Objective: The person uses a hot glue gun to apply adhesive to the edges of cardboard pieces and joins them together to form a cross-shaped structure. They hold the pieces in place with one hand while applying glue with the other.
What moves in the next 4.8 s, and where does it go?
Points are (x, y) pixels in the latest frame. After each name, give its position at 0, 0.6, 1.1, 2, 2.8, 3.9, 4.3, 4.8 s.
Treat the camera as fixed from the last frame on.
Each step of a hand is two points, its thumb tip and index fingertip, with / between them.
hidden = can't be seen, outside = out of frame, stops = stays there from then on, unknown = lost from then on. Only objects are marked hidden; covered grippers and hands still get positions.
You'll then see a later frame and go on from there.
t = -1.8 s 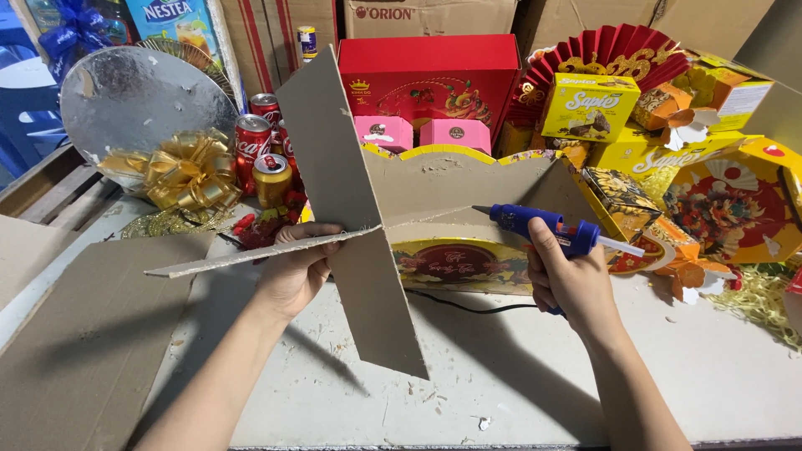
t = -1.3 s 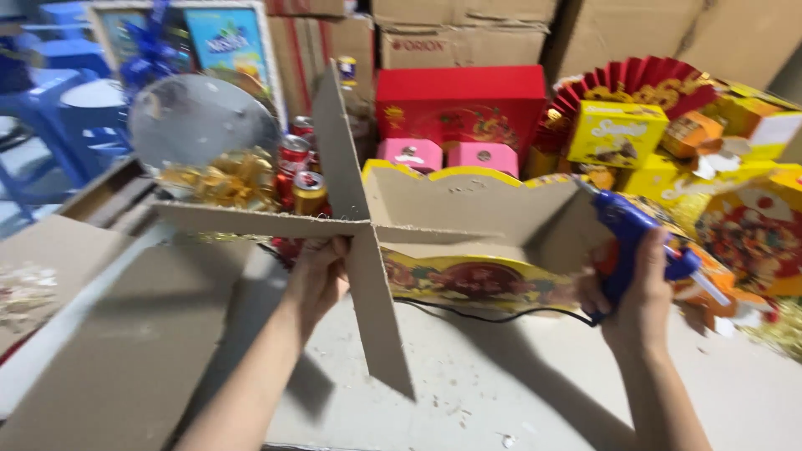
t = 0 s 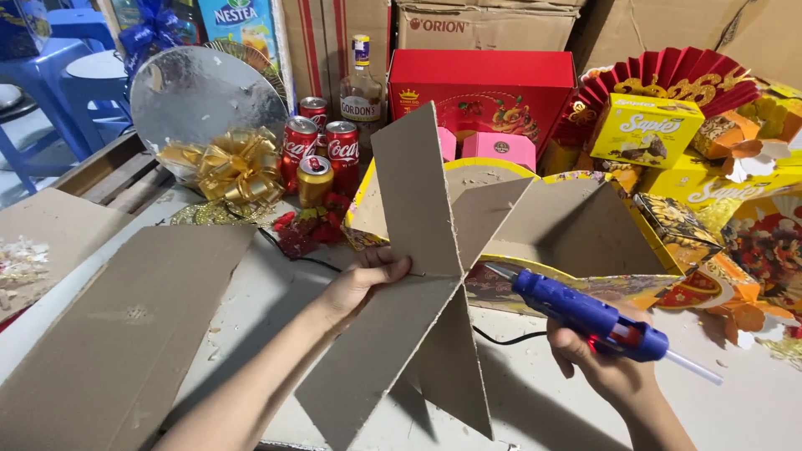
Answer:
blue hot glue gun: (583, 316) (577, 328) (573, 332) (568, 332) (575, 330) (576, 326) (572, 327) (582, 325)
right hand: (552, 331)/(573, 373) (542, 349)/(559, 350) (539, 351)/(562, 352) (536, 354)/(538, 337) (540, 351)/(540, 331) (544, 348)/(571, 349) (537, 344)/(531, 321) (549, 346)/(577, 349)

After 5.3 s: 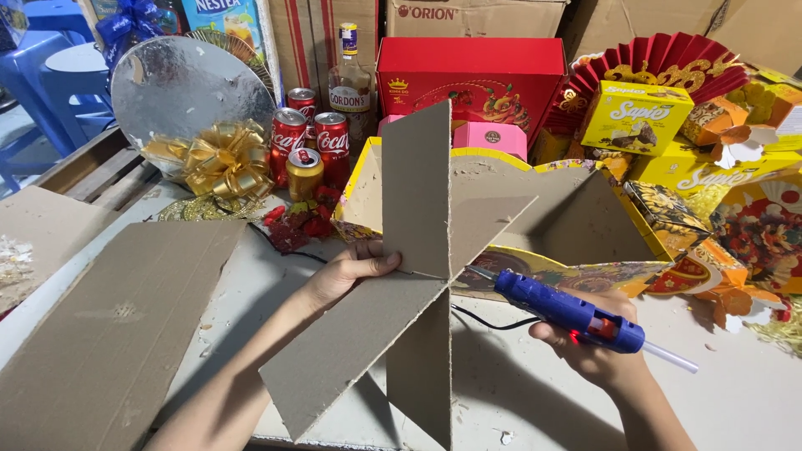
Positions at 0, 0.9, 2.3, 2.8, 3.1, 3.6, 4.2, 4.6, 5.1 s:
blue hot glue gun: (566, 312) (569, 312) (569, 306) (569, 304) (570, 305) (569, 303) (569, 304) (589, 298) (572, 301)
left hand: (394, 260)/(414, 256) (402, 261)/(401, 267) (403, 262)/(401, 267) (404, 261)/(407, 265) (404, 260)/(407, 264) (400, 262)/(398, 267) stops
right hand: (532, 328)/(531, 313) (534, 318)/(544, 326) (539, 312)/(562, 338) (540, 310)/(564, 337) (540, 312)/(565, 338) (540, 312)/(565, 337) (541, 307)/(567, 339) (556, 302)/(580, 343) (541, 305)/(571, 340)

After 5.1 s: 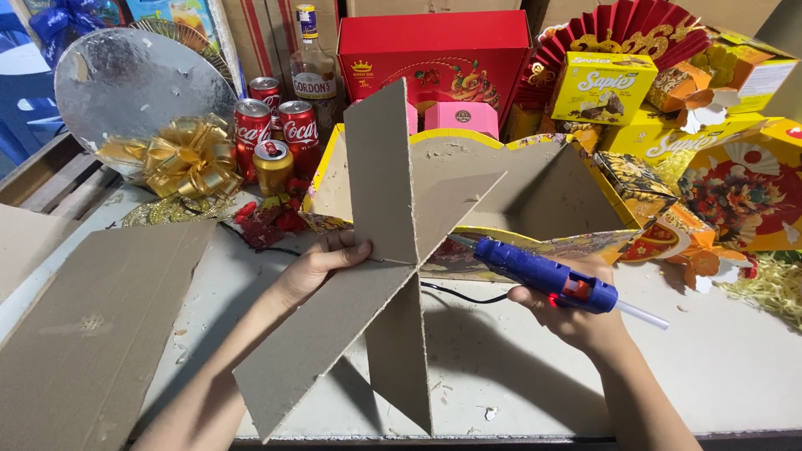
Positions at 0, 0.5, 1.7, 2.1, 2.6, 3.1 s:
blue hot glue gun: (543, 274) (550, 270) (557, 267) (550, 271) (555, 267) (561, 262)
right hand: (513, 280)/(544, 313) (519, 271)/(548, 307) (523, 272)/(545, 309) (516, 272)/(531, 293) (521, 272)/(545, 307) (525, 266)/(549, 307)

